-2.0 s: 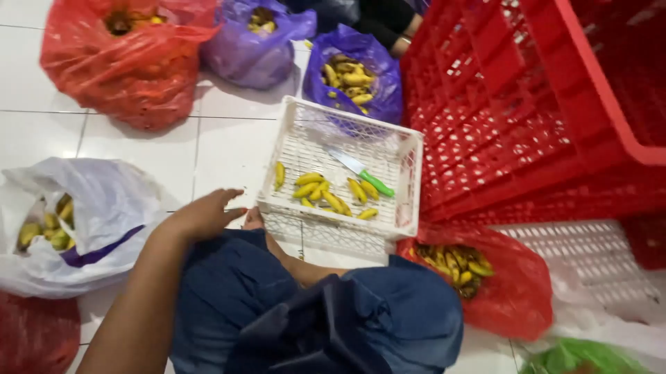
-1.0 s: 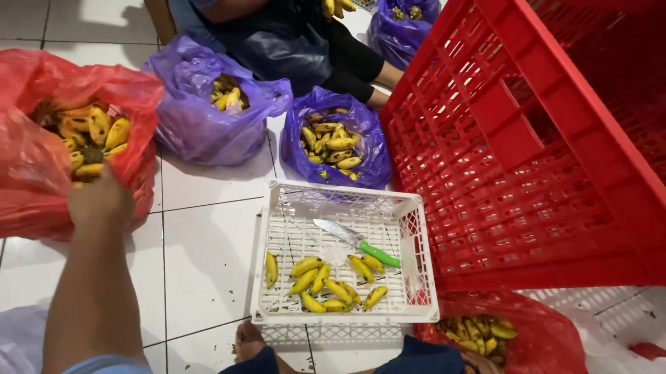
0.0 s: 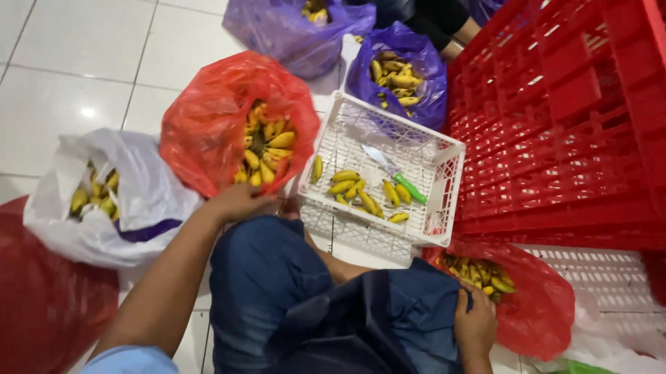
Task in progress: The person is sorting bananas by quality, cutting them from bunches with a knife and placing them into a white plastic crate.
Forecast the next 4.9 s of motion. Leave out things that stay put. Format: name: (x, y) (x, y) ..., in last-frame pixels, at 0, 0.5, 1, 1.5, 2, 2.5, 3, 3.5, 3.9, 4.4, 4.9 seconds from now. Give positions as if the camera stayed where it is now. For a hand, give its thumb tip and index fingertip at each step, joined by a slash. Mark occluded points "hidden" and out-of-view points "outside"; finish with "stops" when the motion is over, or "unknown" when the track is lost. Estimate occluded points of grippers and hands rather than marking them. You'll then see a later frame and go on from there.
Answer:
white plastic crate: (382, 171) (382, 171) (382, 171) (379, 175) (375, 188) stops
bruised single banana: hidden hidden hidden hidden hidden hidden hidden (207, 138) (216, 129) (305, 160) (386, 242)
left hand: (272, 197)/(257, 203) (255, 189)/(258, 188) (272, 194)/(264, 173) (282, 204)/(275, 187) (292, 199)/(285, 182) (230, 167)/(220, 161) (190, 154)/(182, 128) (216, 154)/(203, 139) (205, 132)/(200, 120) (297, 160)/(299, 139) (371, 239)/(378, 218)
right hand: (462, 294)/(464, 286) (464, 295)/(465, 288) (423, 271)/(424, 259) (355, 226)/(352, 218) (355, 242)/(354, 235) (354, 247)/(351, 232) (355, 247)/(353, 234) (355, 247)/(353, 234) (355, 249)/(353, 235) (354, 242)/(354, 229) (387, 254)/(395, 237)

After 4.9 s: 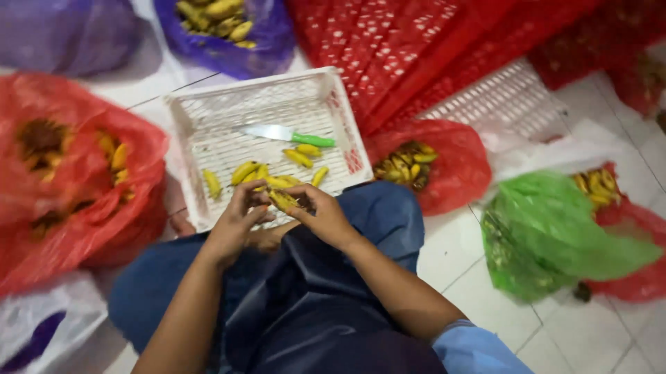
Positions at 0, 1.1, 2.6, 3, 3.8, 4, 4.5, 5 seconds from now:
large red plastic bag of banana bunches: (73, 177) (64, 176) (8, 192) (15, 186) (10, 195) stops
bunch of yellow bananas: hidden hidden (61, 172) (61, 172) (54, 169) (46, 158) (47, 164) outside
left hand: (264, 208)/(261, 183) (69, 223)/(68, 223) outside (23, 147)/(28, 145) (11, 163)/(27, 147) (13, 161)/(29, 147) (23, 151)/(37, 148) outside/(15, 135)
right hand: (289, 210)/(289, 189) (366, 182)/(368, 175) (357, 182)/(360, 176) stops

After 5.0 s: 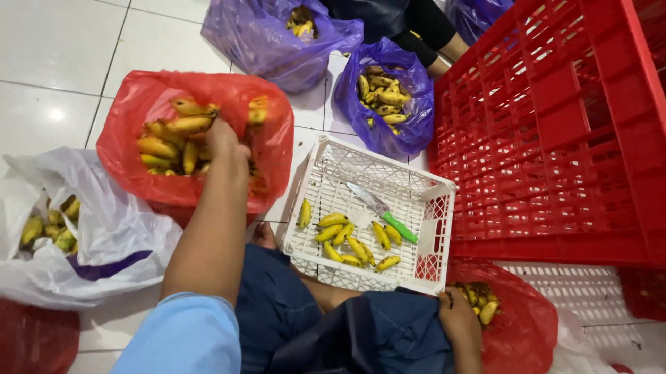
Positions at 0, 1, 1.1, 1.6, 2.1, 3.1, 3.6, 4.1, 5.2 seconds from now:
bunch of yellow bananas: (216, 125) (261, 242) (319, 243) (361, 234) (345, 217) (350, 217) (356, 218) (334, 214) (360, 227)
left hand: (219, 106)/(227, 105) (247, 246)/(247, 225) (294, 251)/(295, 228) (347, 239)/(344, 232) (333, 218)/(331, 219) (345, 228)/(338, 220) (346, 234)/(341, 228) (324, 215)/(336, 211) (346, 241)/(330, 238)
right hand: (444, 295)/(446, 292) (436, 286)/(425, 272) (423, 279)/(394, 257) (398, 248)/(380, 232) (374, 227)/(380, 215) (369, 258)/(375, 237) (392, 264)/(382, 245) (369, 295)/(361, 248) (407, 246)/(398, 224)

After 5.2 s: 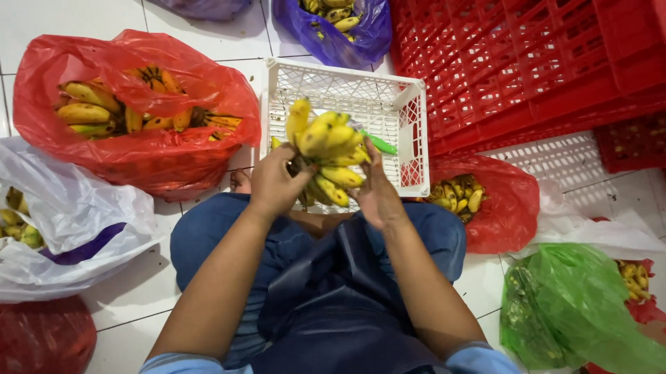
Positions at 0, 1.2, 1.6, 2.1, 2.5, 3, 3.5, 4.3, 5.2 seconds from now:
green-handled knife: (368, 139) (368, 139) (368, 139) (362, 134) (374, 134) (413, 148) (336, 149) (358, 138) (330, 141)
bunch of yellow bananas: (326, 151) (345, 126) (338, 110) (335, 115) (336, 120) (336, 126) stops
left hand: (317, 169)/(301, 170) (318, 148)/(312, 133) (315, 139)/(309, 123) (313, 137)/(309, 123) (314, 141)/(308, 129) (313, 146)/(306, 134) (307, 148)/(304, 138) stops
right hand: (376, 159)/(365, 142) (357, 132)/(348, 130) (373, 137)/(376, 127) (375, 150)/(378, 142) (383, 150)/(387, 141) (405, 173)/(415, 168) (345, 172)/(347, 161) (363, 165)/(364, 160) (339, 164)/(345, 164)

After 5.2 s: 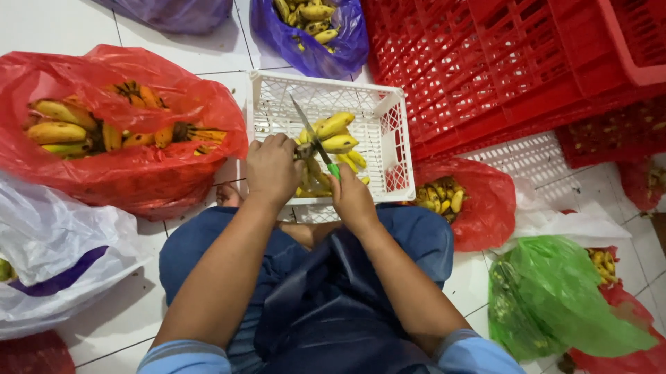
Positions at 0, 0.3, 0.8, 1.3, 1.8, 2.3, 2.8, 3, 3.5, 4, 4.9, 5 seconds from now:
green-handled knife: (323, 154) (325, 156) (322, 151) (383, 154) (343, 174) (311, 167) (321, 168) stops
bunch of yellow bananas: (325, 141) (326, 140) (328, 138) (310, 132) (288, 103) (285, 91) (293, 88) (298, 88) (308, 101) (304, 104) (301, 91) (300, 91)
small yellow banana: hidden hidden hidden (350, 116) (350, 116) (350, 116) (345, 120) (352, 123) (465, 197) hidden hidden hidden
left hand: (301, 163)/(294, 151) (302, 162)/(294, 150) (302, 164)/(294, 152) (296, 153)/(288, 141) (284, 131)/(268, 121) (278, 122)/(261, 111) (284, 120)/(270, 109) (288, 121)/(274, 109) (296, 128)/(281, 117) (295, 131)/(278, 122) (292, 119)/(277, 110) (292, 119)/(277, 111)
right hand: (330, 176)/(336, 175) (329, 177)/(337, 172) (328, 174)/(336, 172) (378, 169)/(381, 164) (347, 197)/(353, 183) (329, 186)/(329, 175) (335, 140)/(346, 131) (348, 145)/(352, 137) (464, 211)/(471, 207) (413, 162)/(414, 163) (363, 161)/(368, 159) (363, 163)/(368, 161)

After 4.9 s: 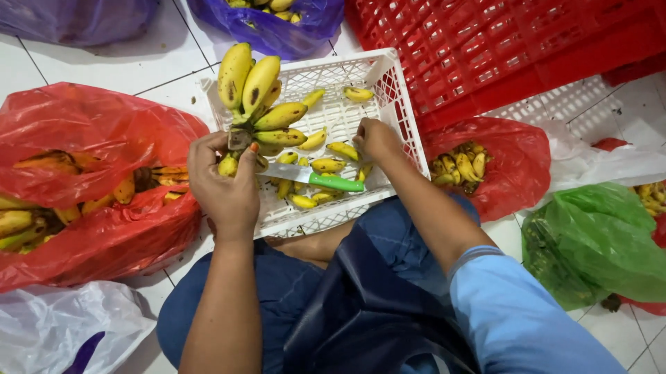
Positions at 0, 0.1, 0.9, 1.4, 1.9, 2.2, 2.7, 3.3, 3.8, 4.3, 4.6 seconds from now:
bunch of yellow bananas: (255, 106) (255, 107) (251, 107) (247, 106) (243, 98) (243, 99) (240, 104) (248, 107) (242, 109) (243, 113) (251, 118)
small yellow banana: (358, 95) (358, 95) (358, 95) (354, 93) (331, 91) (310, 113) (345, 143) (367, 98) stops
small yellow banana: (312, 98) (312, 98) (312, 98) (312, 98) (312, 98) (297, 115) (332, 126) (341, 124) stops
small yellow banana: (343, 151) (343, 151) (343, 151) (343, 151) (343, 151) (343, 150) (342, 148) (340, 147) (364, 120) stops
small yellow banana: (364, 171) (364, 171) (364, 171) (364, 171) (364, 171) (364, 171) (364, 171) (364, 171) (364, 171) (366, 164) (365, 129)
left hand: (255, 145)/(233, 141) (255, 145)/(233, 142) (255, 146)/(232, 142) (252, 148)/(230, 144) (247, 141)/(225, 137) (246, 142)/(224, 139) (243, 145)/(220, 142) (249, 147)/(225, 144) (241, 144)/(219, 141) stops
right hand: (356, 140)/(361, 136) (357, 142)/(361, 138) (469, 164)/(470, 155) (358, 106)/(360, 90) (329, 101)/(330, 89) (303, 124)/(312, 111) (342, 119)/(336, 123) (346, 155)/(349, 143) (374, 143)/(371, 130) (377, 162)/(376, 151) (344, 162)/(349, 151)

